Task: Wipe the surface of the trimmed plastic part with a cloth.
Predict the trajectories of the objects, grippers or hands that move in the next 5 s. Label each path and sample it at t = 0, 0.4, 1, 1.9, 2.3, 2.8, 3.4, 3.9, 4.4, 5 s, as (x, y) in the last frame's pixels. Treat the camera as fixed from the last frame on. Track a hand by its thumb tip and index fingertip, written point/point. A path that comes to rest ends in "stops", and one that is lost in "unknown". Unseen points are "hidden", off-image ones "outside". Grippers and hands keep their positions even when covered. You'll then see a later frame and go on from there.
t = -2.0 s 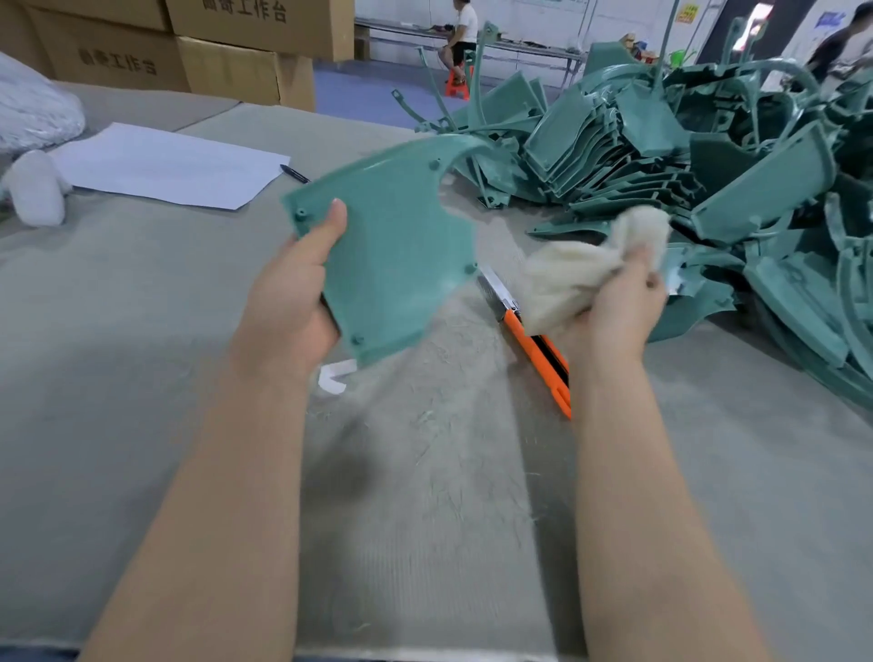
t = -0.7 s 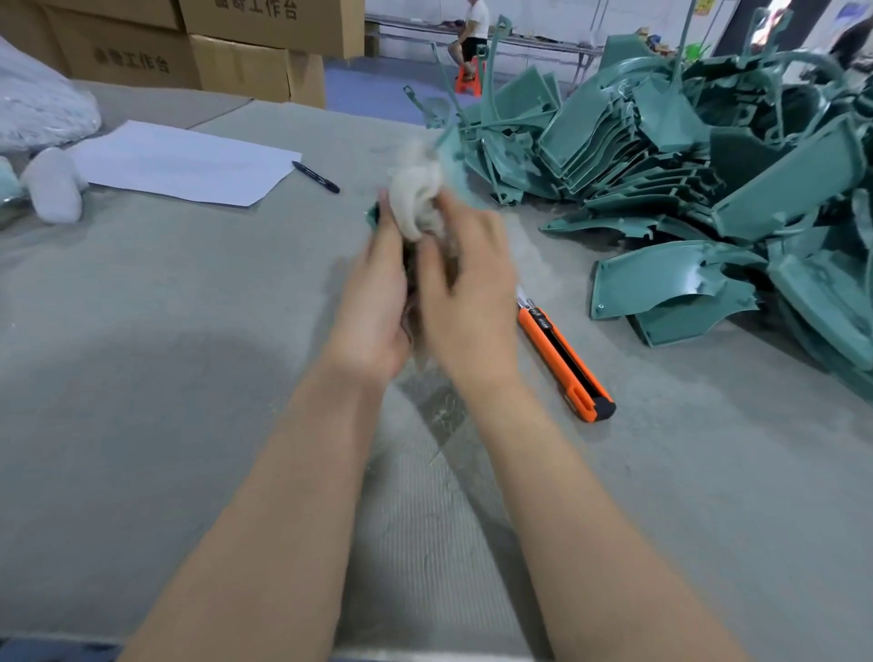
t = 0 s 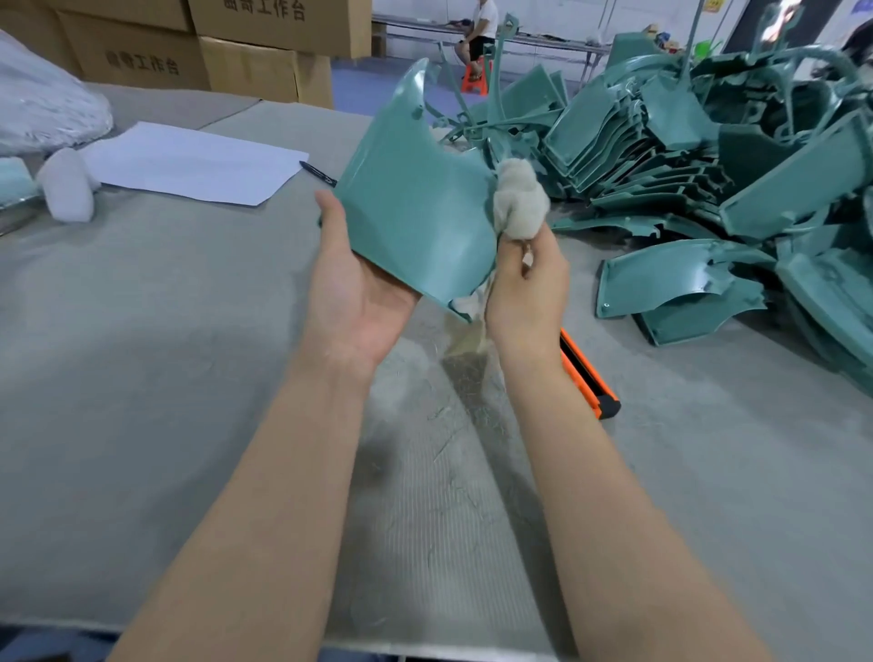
green plastic part with long stem: (416, 212) (428, 236) (484, 151) (468, 233) (427, 197) (434, 200) (441, 192) (433, 185) (449, 187) (456, 202)
off-white cloth: (516, 212) (525, 216) (543, 265) (541, 287) (489, 264) (491, 273) (504, 271) (509, 276) (496, 294) (494, 304)
left hand: (327, 194)/(395, 174) (403, 209)/(417, 199) (452, 225)/(456, 192) (446, 250)/(454, 242) (421, 224)/(428, 211) (427, 225)/(438, 216) (438, 220)/(449, 215) (423, 210)/(433, 200) (437, 220)/(446, 214) (446, 232)/(458, 228)
right hand: (512, 236)/(490, 227) (539, 196)/(512, 187) (583, 213)/(556, 214) (544, 211)/(529, 228) (470, 250)/(483, 241) (483, 258)/(496, 240) (493, 233)/(514, 226) (509, 230)/(498, 222) (495, 256)/(492, 252) (487, 259)/(482, 256)

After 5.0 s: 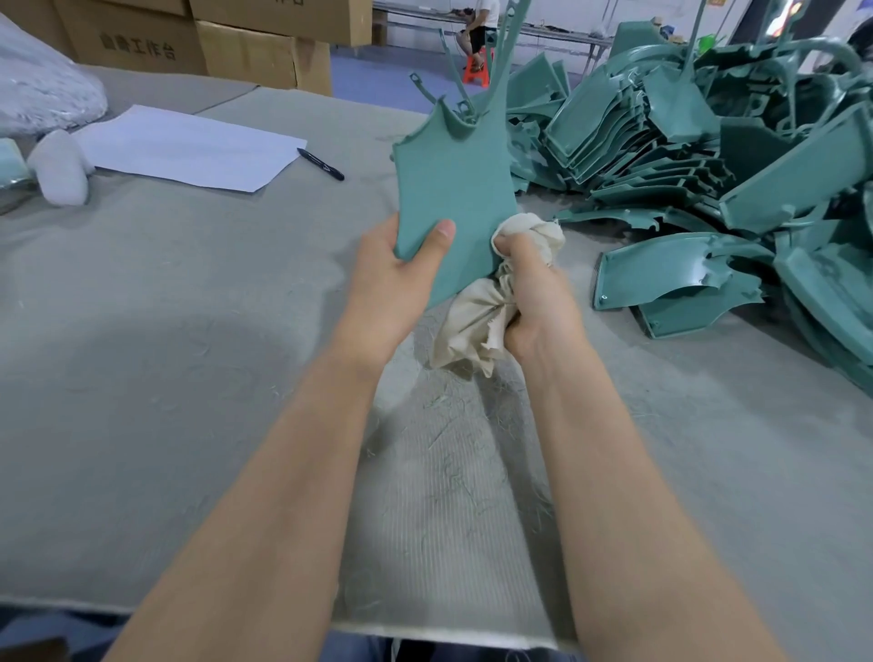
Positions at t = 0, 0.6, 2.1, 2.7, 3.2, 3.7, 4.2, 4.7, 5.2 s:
green plastic part with long stem: (454, 188) (445, 185) (435, 190) (437, 188) (435, 188) (448, 233) (344, 151) (467, 188) (469, 184)
off-white cloth: (491, 293) (499, 283) (530, 279) (499, 278) (536, 275) (529, 269) (423, 257) (497, 238) (579, 218)
left hand: (444, 219)/(456, 214) (437, 214)/(446, 211) (421, 211)/(429, 203) (427, 214)/(436, 208) (423, 211)/(432, 204) (437, 218)/(455, 212) (348, 176)/(352, 172) (433, 194)/(468, 188) (425, 169)/(470, 155)
right hand: (485, 248)/(480, 245) (484, 251)/(484, 240) (519, 242)/(521, 239) (485, 253)/(480, 235) (528, 241)/(525, 240) (506, 251)/(501, 243) (388, 248)/(363, 262) (421, 246)/(413, 211) (524, 232)/(543, 219)

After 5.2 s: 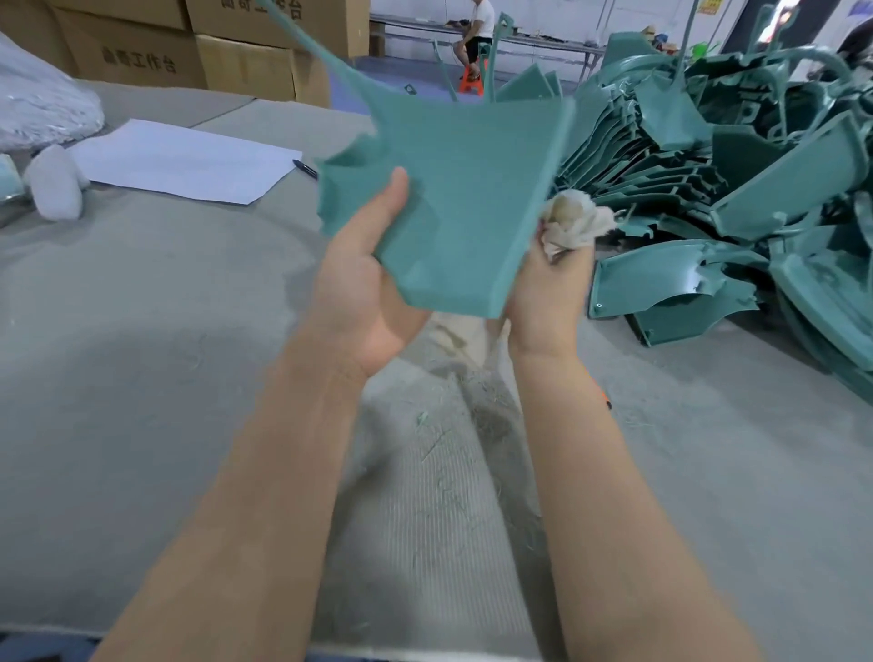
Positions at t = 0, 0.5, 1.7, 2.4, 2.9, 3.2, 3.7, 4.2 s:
green plastic part with long stem: (457, 198) (350, 155) (389, 210) (326, 184) (374, 174) (421, 204) (344, 177) (342, 174)
off-white cloth: (570, 229) (406, 224) (451, 262) (402, 239) (432, 260) (533, 216) (340, 228) (344, 247)
left hand: (412, 183)/(458, 169) (327, 187)/(374, 158) (379, 214)/(397, 201) (308, 195)/(324, 174) (353, 185)/(389, 169) (404, 199)/(414, 184) (301, 167)/(350, 172) (299, 166)/(367, 179)
right hand: (515, 243)/(534, 230) (362, 234)/(365, 215) (528, 209)/(517, 254) (534, 251)/(516, 252) (447, 212)/(426, 177) (499, 236)/(502, 222) (366, 278)/(337, 225) (375, 283)/(339, 251)

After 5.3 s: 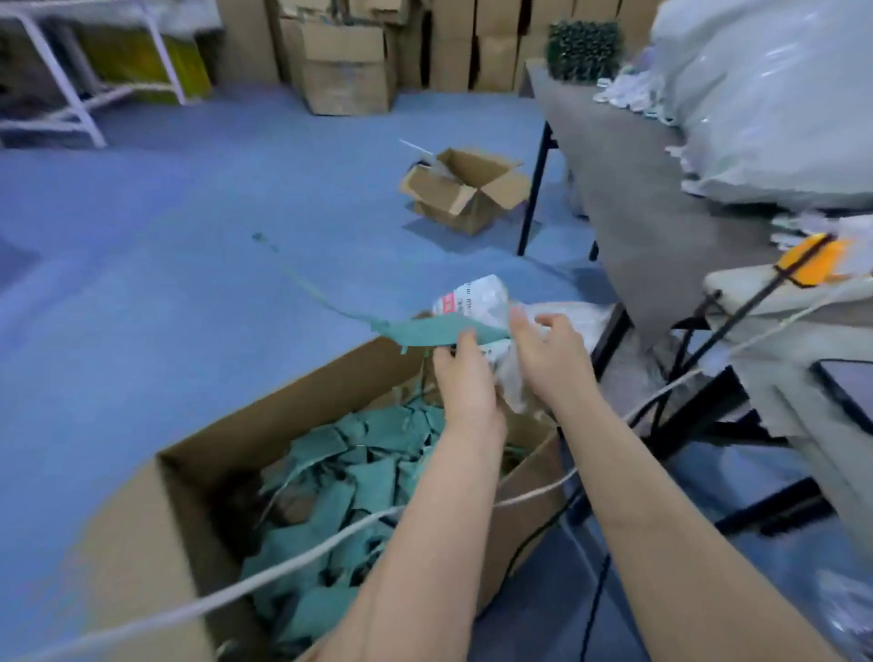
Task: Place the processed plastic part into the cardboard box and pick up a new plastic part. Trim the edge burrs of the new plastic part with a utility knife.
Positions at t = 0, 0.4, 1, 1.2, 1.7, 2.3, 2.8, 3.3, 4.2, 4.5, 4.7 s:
off-white cloth: (510, 369) (660, 346) hidden hidden hidden hidden hidden hidden hidden hidden hidden
left hand: (470, 336)/(476, 324) (618, 281)/(653, 307) unknown
right hand: (511, 306)/(529, 316) (695, 290)/(690, 292) unknown

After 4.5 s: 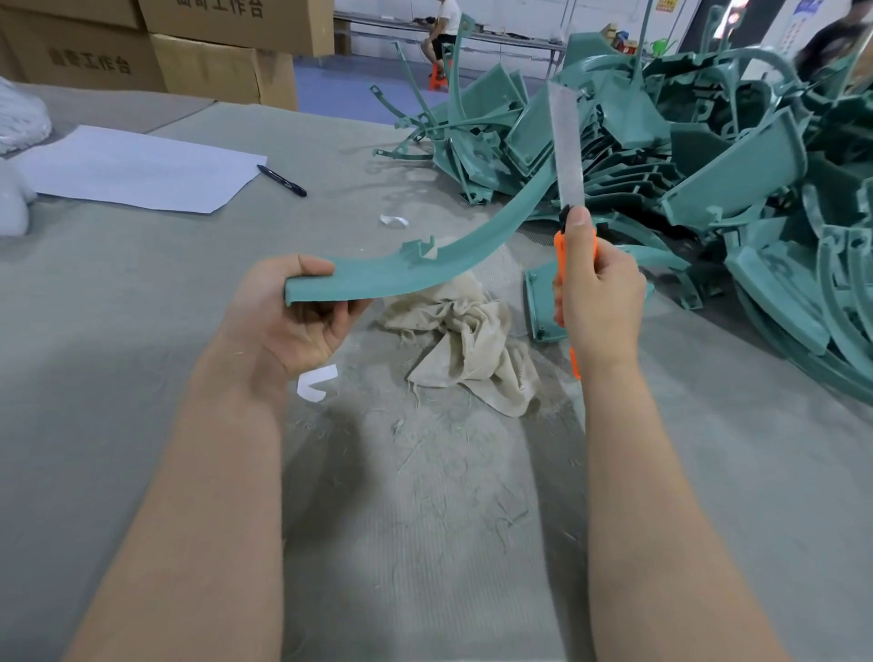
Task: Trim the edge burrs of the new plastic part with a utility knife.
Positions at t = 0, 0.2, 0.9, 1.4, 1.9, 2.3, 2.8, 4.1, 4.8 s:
green plastic part with long stem: (396, 273) (397, 261) (401, 236) (374, 222) (386, 214) (385, 214) (364, 219) (347, 222) (448, 224)
orange utility knife: (572, 239) (506, 254) (459, 263) (380, 297) (461, 271) (447, 274) (353, 321) (411, 286) (527, 257)
left hand: (340, 273)/(349, 270) (340, 268)/(349, 265) (358, 256)/(365, 253) (343, 252)/(359, 230) (358, 245)/(373, 228) (358, 244)/(368, 231) (349, 253)/(356, 227) (344, 240)/(358, 226) (398, 220)/(402, 228)
right hand: (567, 205)/(559, 281) (498, 229)/(514, 303) (458, 234)/(483, 309) (366, 275)/(421, 331) (469, 226)/(480, 308) (451, 232)/(476, 303) (334, 305)/(395, 352) (409, 242)/(431, 317) (487, 241)/(501, 251)

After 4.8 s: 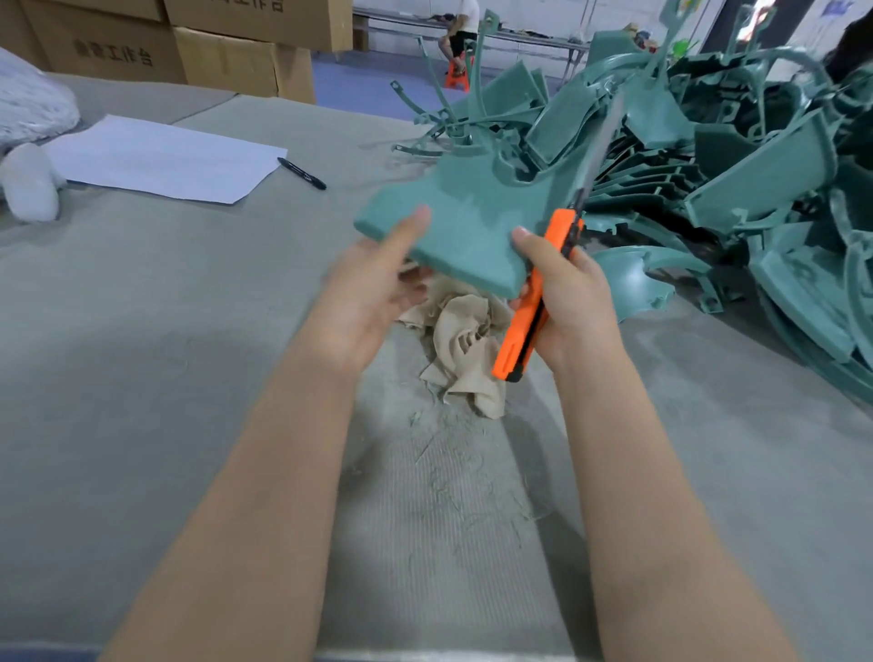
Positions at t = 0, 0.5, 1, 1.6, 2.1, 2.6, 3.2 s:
green plastic part with long stem: (471, 218) (462, 257) (396, 232) (417, 228) (389, 220) (403, 225) (442, 283)
orange utility knife: (552, 252) (560, 254) (544, 259) (516, 266) (413, 299) (533, 271) (562, 264)
left hand: (421, 213)/(425, 222) (421, 257)/(429, 254) (388, 239)/(388, 234) (397, 244)/(403, 238) (368, 241)/(380, 222) (382, 246)/(390, 232) (415, 262)/(433, 261)
right hand: (509, 236)/(522, 247) (518, 232)/(522, 258) (548, 214)/(522, 267) (512, 219)/(523, 296) (388, 274)/(430, 327) (531, 214)/(509, 296) (515, 258)/(509, 252)

